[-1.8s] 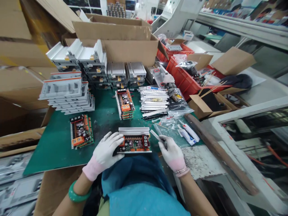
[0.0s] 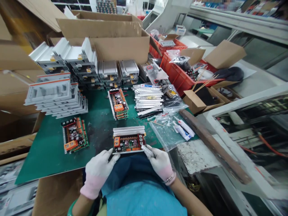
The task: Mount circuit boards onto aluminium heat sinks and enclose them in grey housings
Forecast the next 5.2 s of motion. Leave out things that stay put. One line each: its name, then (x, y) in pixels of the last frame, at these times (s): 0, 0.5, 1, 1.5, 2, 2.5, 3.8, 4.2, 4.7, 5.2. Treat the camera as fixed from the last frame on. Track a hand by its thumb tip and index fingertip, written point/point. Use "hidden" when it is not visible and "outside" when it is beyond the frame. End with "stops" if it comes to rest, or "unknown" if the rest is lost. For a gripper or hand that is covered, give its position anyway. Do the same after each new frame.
thin silver metal strip: (147, 150) (154, 135) (152, 134) (146, 134) (146, 134) hidden hidden hidden hidden hidden
left hand: (115, 153)/(113, 150) (120, 152)/(114, 137) (120, 152)/(117, 139) (121, 154)/(117, 140) (121, 155)/(117, 141) (120, 154)/(116, 141) (117, 151)/(115, 139) (116, 148)/(114, 137) stops
right hand: (147, 152)/(143, 147) (157, 138)/(156, 135) (156, 137)/(153, 136) (147, 135)/(146, 135) (154, 131)/(151, 122) (151, 122)/(152, 123) (146, 131)/(143, 131) (145, 127)/(145, 129) (145, 126)/(144, 129) (145, 132)/(142, 130)

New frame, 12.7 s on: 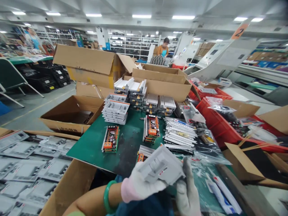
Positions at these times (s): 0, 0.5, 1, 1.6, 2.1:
grey plastic housing: (162, 167) (158, 168) (155, 162) (153, 162) (156, 169)
left hand: (165, 183)/(166, 168) (156, 184)/(151, 161) (147, 172)/(146, 148) (145, 175)/(146, 153) (146, 186)/(148, 163)
right hand: (178, 181)/(186, 161) (176, 173)/(177, 166) (169, 158)/(168, 157) (158, 179)/(158, 167) (165, 183)/(164, 171)

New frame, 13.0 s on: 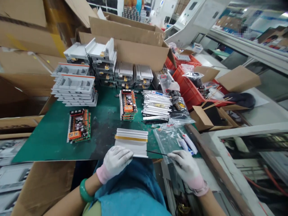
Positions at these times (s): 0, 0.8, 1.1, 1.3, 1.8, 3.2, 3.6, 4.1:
finned aluminium heat sink: (131, 143) (133, 142) (131, 143) (131, 143) (132, 142) (132, 142) (135, 135) (134, 136)
thin black strip: (157, 154) (137, 151) (138, 152) (137, 152) (129, 154) hidden hidden hidden
orange circuit board: (79, 125) (79, 125) (79, 125) (79, 125) (76, 124) (132, 146) stops
thin silver metal strip: hidden hidden hidden hidden (153, 119) (176, 137) (165, 139) (156, 143)
left hand: (131, 156)/(133, 154) (125, 157)/(128, 153) (130, 156)/(132, 155) (130, 155)/(133, 155) (90, 142)/(89, 134) (114, 146)/(125, 148) (111, 141)/(122, 142) (118, 154)/(120, 137)
right hand: (175, 157)/(167, 156) (151, 152)/(146, 152) (147, 153)/(145, 151) (145, 154)/(145, 150) (155, 121)/(153, 119) (174, 139)/(172, 137) (168, 147)/(166, 137) (160, 147)/(156, 142)

